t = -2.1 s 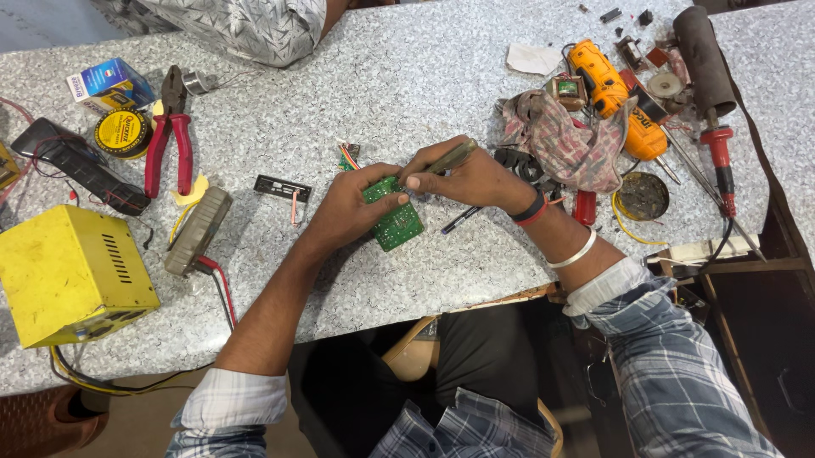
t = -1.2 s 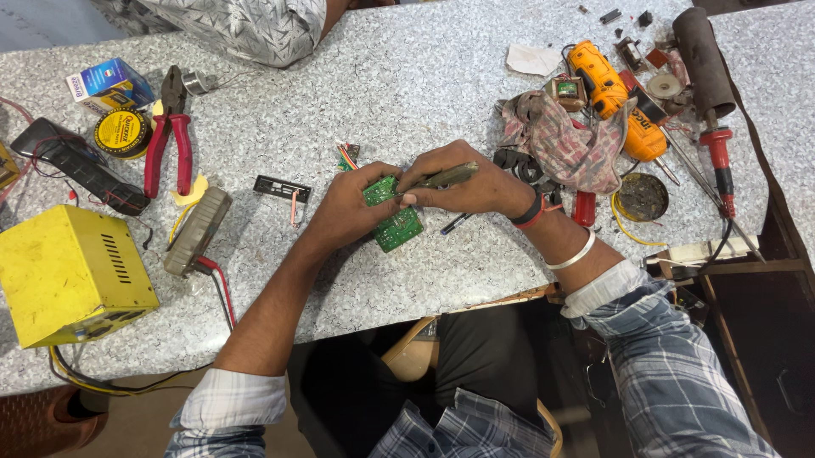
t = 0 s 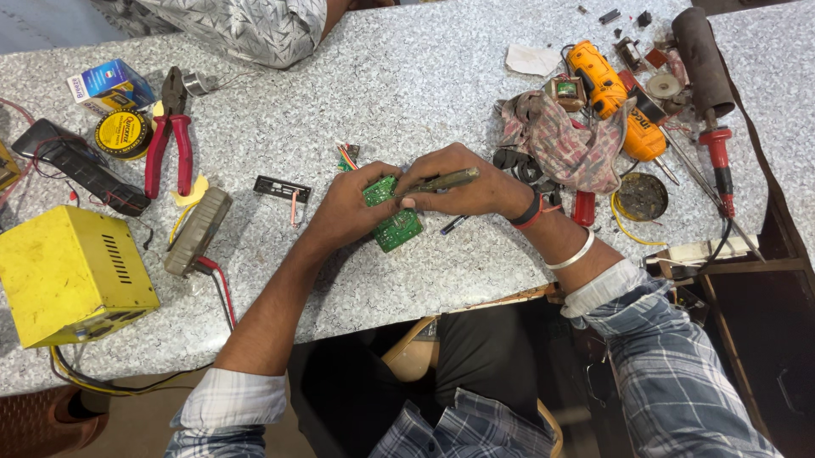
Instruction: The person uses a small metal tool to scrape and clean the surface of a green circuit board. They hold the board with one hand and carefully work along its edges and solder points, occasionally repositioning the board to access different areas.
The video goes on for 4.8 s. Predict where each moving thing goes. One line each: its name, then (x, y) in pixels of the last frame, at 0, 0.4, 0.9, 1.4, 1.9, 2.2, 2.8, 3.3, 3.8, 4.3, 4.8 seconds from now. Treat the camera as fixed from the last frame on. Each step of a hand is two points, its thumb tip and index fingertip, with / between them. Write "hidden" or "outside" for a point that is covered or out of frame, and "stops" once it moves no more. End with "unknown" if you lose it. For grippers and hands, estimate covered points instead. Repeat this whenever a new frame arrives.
green circuit board: (392, 214) (388, 201) (384, 195) (380, 194) (377, 178) (379, 170) (383, 152) (400, 168) (394, 141) (394, 124) (402, 148)
small metal scraping tool: (443, 182) (440, 169) (435, 162) (429, 160) (423, 148) (433, 134) (423, 64) (432, 119) (423, 124) (429, 111) (425, 126)
left hand: (410, 206)/(403, 180) (403, 194)/(399, 168) (403, 187)/(397, 162) (391, 172)/(393, 158) (389, 156)/(389, 145) (388, 146)/(389, 133) (394, 128)/(393, 120) (410, 144)/(408, 134) (394, 123)/(387, 97) (382, 114)/(366, 91) (401, 135)/(395, 118)
right hand: (406, 206)/(397, 193) (402, 193)/(394, 181) (399, 185)/(391, 173) (393, 179)/(382, 164) (391, 162)/(379, 145) (399, 156)/(380, 138) (422, 128)/(406, 13) (418, 137)/(417, 128) (415, 145)/(421, 140) (415, 129)/(427, 133) (416, 145)/(426, 141)

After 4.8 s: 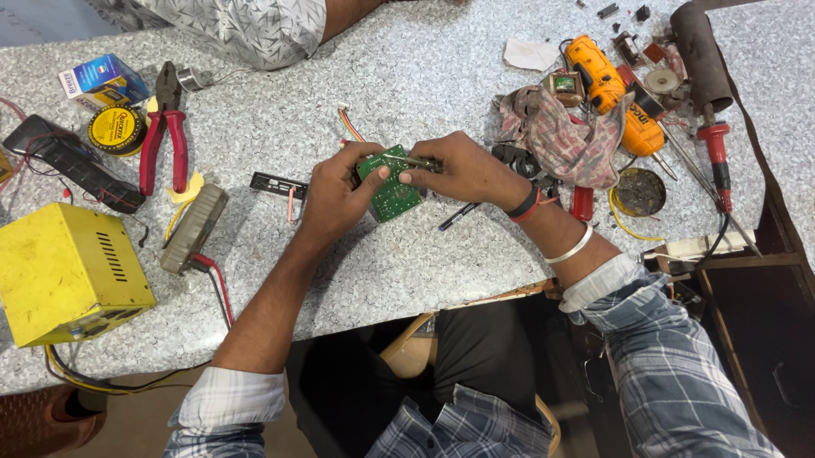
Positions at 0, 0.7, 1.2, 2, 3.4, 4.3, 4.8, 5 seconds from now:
green circuit board: (390, 183) (395, 189) (401, 197) (371, 206) (335, 199) (338, 207) stops
small metal scraping tool: (413, 162) (420, 163) (424, 171) (386, 180) (359, 173) stops
left hand: (388, 171)/(383, 153) (399, 192)/(381, 138) (403, 203)/(384, 163) (361, 203)/(351, 176) (320, 192)/(309, 177) (326, 196)/(318, 182) stops
right hand: (403, 181)/(414, 175) (408, 184)/(412, 179) (411, 195)/(410, 184) (381, 206)/(381, 190) (348, 193)/(343, 173) (351, 199)/(350, 185) stops

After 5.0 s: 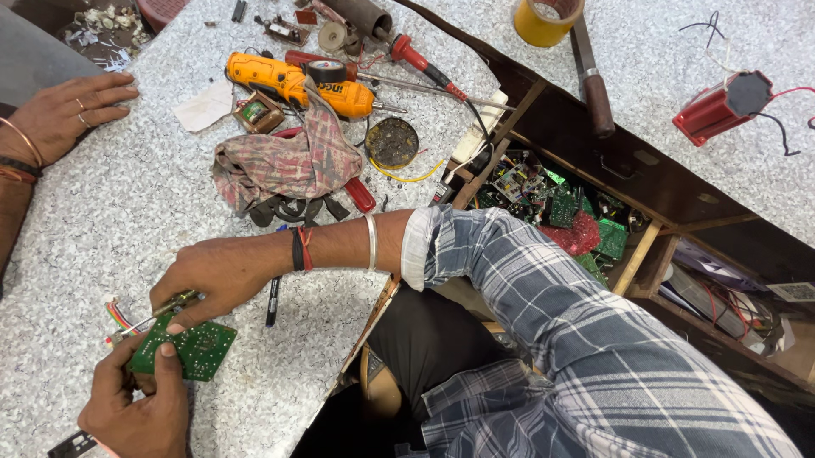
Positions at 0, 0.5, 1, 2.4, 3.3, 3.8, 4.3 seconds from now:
green circuit board: (182, 347) (186, 349) (187, 334) (203, 311) (204, 308) stops
small metal scraping tool: (168, 308) (170, 310) (188, 288) (210, 259) stops
left hand: (167, 346)/(148, 344) (169, 349)/(149, 346) (181, 330)/(152, 322) (205, 303)/(177, 298) (204, 299)/(177, 294) stops
right hand: (176, 338)/(170, 323) (182, 338)/(172, 324) (193, 319)/(181, 301) (213, 291)/(203, 278) (212, 288)/(209, 275) (209, 282)/(216, 277) (212, 281)/(219, 276)

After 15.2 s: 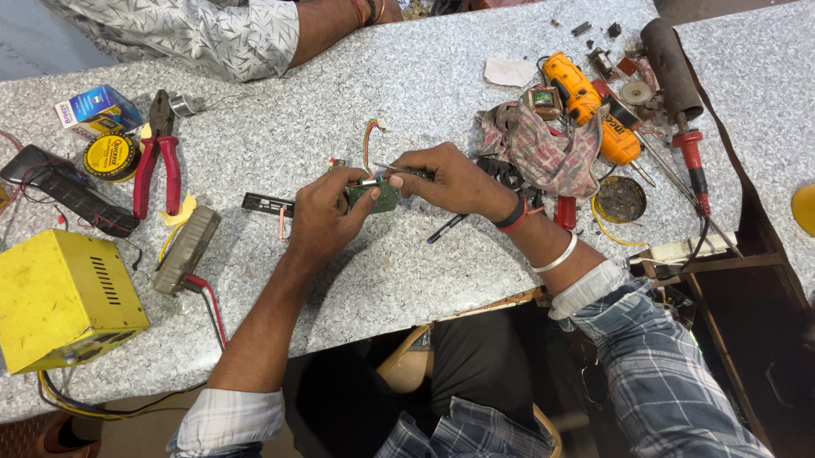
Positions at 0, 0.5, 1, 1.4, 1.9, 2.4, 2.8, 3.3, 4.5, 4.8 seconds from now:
left hand: (376, 193)/(365, 179) (377, 192)/(367, 178) (377, 191)/(367, 178) (376, 190)/(366, 176) (376, 190)/(367, 177) (377, 192)/(365, 179) (376, 191)/(365, 179) (376, 190)/(365, 178) (371, 185)/(361, 175) (365, 180)/(358, 172)

